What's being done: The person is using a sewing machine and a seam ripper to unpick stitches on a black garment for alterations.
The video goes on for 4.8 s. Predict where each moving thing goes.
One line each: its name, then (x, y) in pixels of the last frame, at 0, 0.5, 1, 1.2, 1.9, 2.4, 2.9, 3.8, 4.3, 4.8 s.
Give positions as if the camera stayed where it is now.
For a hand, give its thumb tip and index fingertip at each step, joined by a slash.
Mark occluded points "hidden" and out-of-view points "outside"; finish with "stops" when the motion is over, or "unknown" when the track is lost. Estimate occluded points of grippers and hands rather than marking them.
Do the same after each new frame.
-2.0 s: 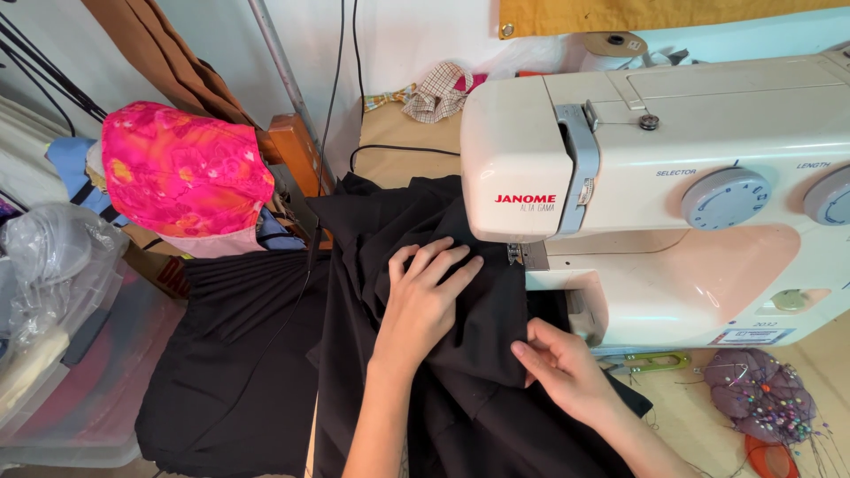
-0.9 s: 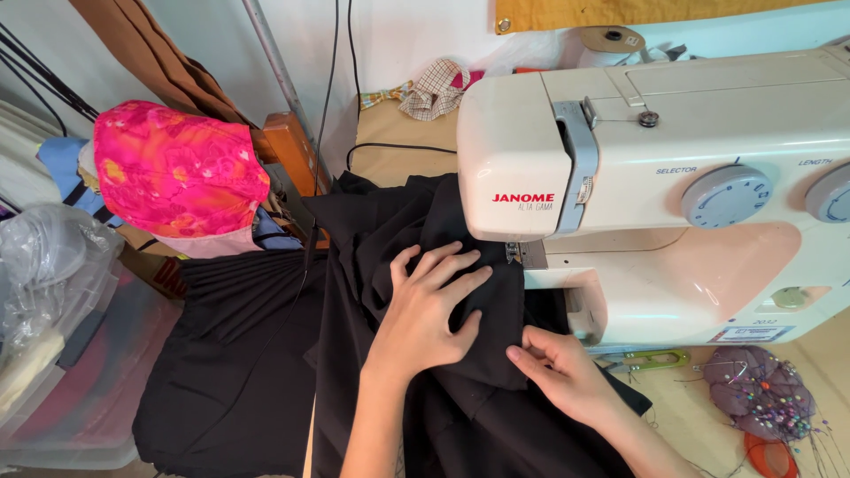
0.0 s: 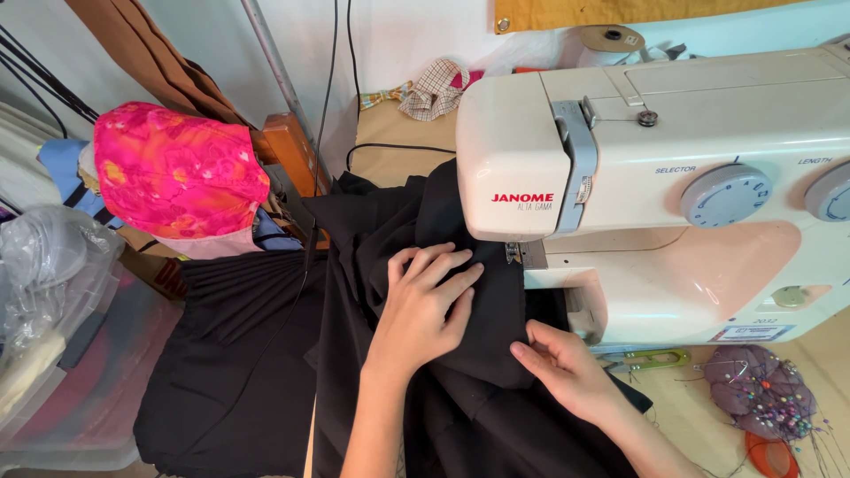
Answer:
left hand: (467, 287)/(481, 268) (466, 291)/(478, 270) (444, 280)/(475, 272) (448, 287)/(482, 271) (466, 291)/(484, 270) (438, 281)/(472, 262) (480, 303)/(499, 279) (477, 294)/(485, 256) (453, 284)/(490, 266) (490, 298)/(488, 252)
right hand: (514, 344)/(549, 360) (513, 345)/(539, 361) (515, 345)/(547, 361) (515, 344)/(551, 359) (514, 342)/(555, 357) (511, 349)/(553, 362) (507, 354)/(537, 371) (503, 351)/(543, 368) (504, 351)/(533, 369) (507, 351)/(498, 365)

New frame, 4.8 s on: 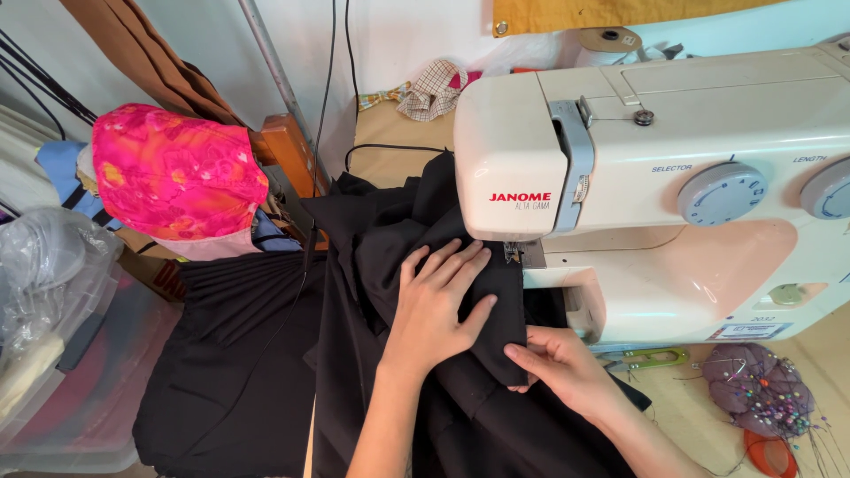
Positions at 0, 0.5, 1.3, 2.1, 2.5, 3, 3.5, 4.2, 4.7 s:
left hand: (490, 296)/(488, 251) (461, 280)/(490, 264) (503, 320)/(502, 280) (474, 320)/(489, 313) (494, 306)/(499, 310) (481, 291)/(487, 301) (467, 289)/(500, 279) (476, 285)/(503, 267) (480, 279)/(501, 255)
right hand: (507, 349)/(498, 363) (505, 347)/(524, 369) (514, 338)/(506, 356) (518, 322)/(500, 345) (518, 315)/(504, 346) (543, 315)/(540, 303) (775, 285)/(801, 298) (769, 297)/(791, 308) (769, 300)/(789, 311)

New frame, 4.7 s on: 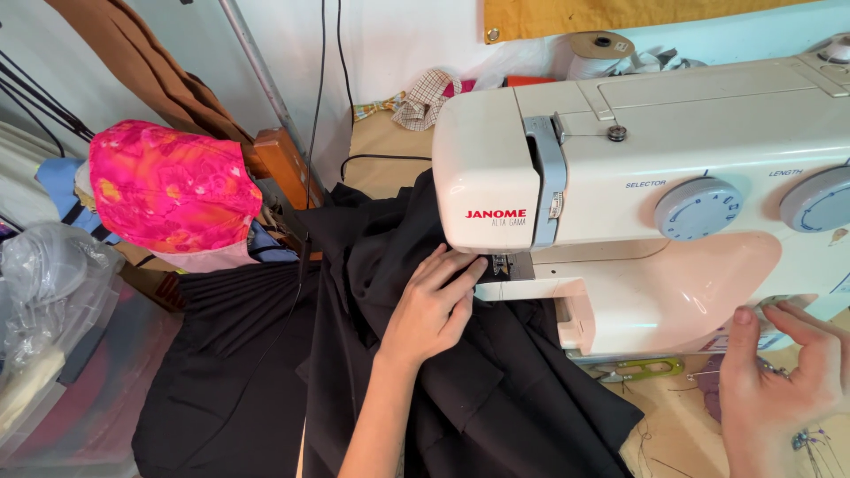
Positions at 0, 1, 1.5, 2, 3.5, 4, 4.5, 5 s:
left hand: (464, 287)/(485, 262) (470, 280)/(484, 264) (468, 289)/(484, 264) (467, 293)/(480, 261) (484, 299)/(487, 263) (477, 294)/(486, 256) (459, 291)/(476, 277) (465, 289)/(471, 286)
right hand: (753, 305)/(773, 316) (760, 315)/(758, 324) (728, 315)/(726, 330) (566, 211)/(553, 204) unknown

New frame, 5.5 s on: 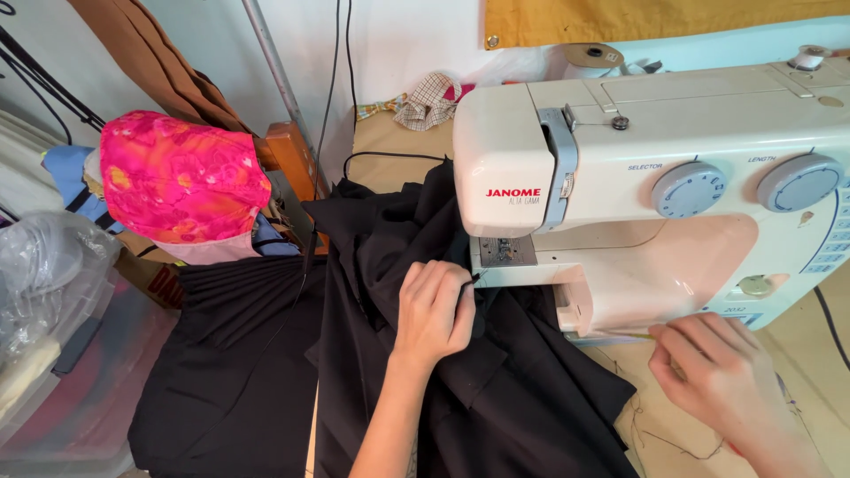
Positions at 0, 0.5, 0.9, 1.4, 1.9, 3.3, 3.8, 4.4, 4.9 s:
yellow-green thread snips: (643, 332) (557, 311) (492, 312) (470, 296) (466, 299) (553, 307) (532, 306) (532, 315) (552, 310)
left hand: (464, 284)/(465, 288) (455, 290)/(460, 294) (424, 299)/(429, 300) (433, 296)/(440, 291) (430, 301)/(437, 300) (492, 293)/(490, 296) (497, 298)/(504, 288) (504, 307)/(512, 294) (476, 303)/(490, 310)
right hand: (671, 336)/(658, 335) (570, 329)/(564, 309) (490, 326)/(502, 326) (465, 312)/(480, 319) (465, 310)/(483, 322) (548, 307)/(539, 316) (536, 313)/(534, 314) (527, 320)/(551, 337) (520, 313)/(520, 304)

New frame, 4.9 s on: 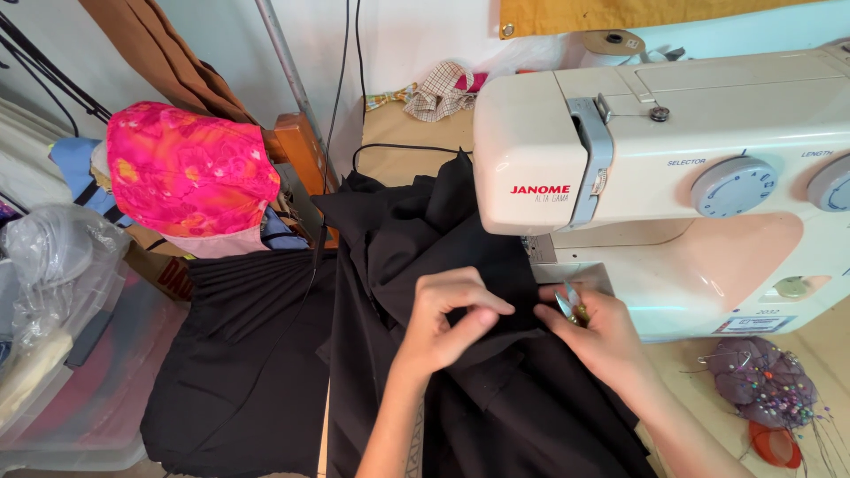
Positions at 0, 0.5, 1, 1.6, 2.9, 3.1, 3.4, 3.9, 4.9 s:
yellow-green thread snips: (574, 309) (567, 375) (584, 312) (565, 388) (597, 309) (600, 318) (597, 320) (570, 305) (556, 305)
left hand: (499, 304)/(512, 311) (488, 285)/(468, 237) (490, 337)/(478, 344) (516, 292)/(483, 239) (518, 313)/(512, 321) (522, 318)/(514, 302) (520, 318)/(512, 321) (528, 332)/(518, 332) (524, 319)/(516, 325)
right hand: (539, 312)/(538, 302) (551, 394)/(577, 394) (546, 308)/(543, 294) (525, 408)/(548, 412) (558, 303)/(556, 304) (558, 316)/(557, 317) (563, 312)/(563, 307) (552, 301)/(553, 315) (549, 311)/(562, 319)

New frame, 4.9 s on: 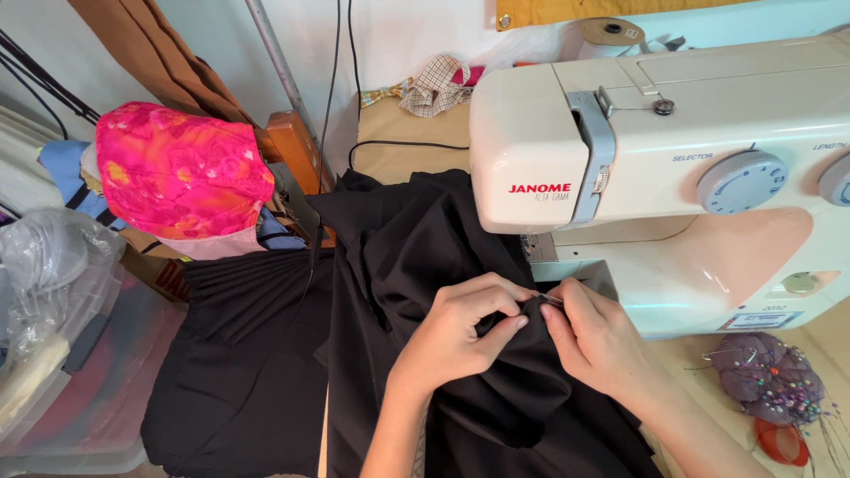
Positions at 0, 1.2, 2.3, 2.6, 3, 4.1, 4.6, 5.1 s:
yellow-green thread snips: (555, 303) (575, 310) (572, 306) (538, 296) (554, 306) (558, 318) (564, 319) (577, 316)
left hand: (523, 318)/(515, 325) (530, 329)/(528, 323) (473, 272)/(442, 254) (456, 266)/(455, 241) (475, 275)/(482, 261) (497, 306)/(501, 310) (509, 297)/(510, 297) (501, 289)/(510, 269)
right hand: (549, 308)/(562, 316) (543, 310)/(544, 295) (523, 290)/(513, 283) (495, 283)/(493, 261) (503, 291)/(506, 274) (523, 315)/(520, 314) (520, 325)/(524, 312) (541, 309)/(546, 308)

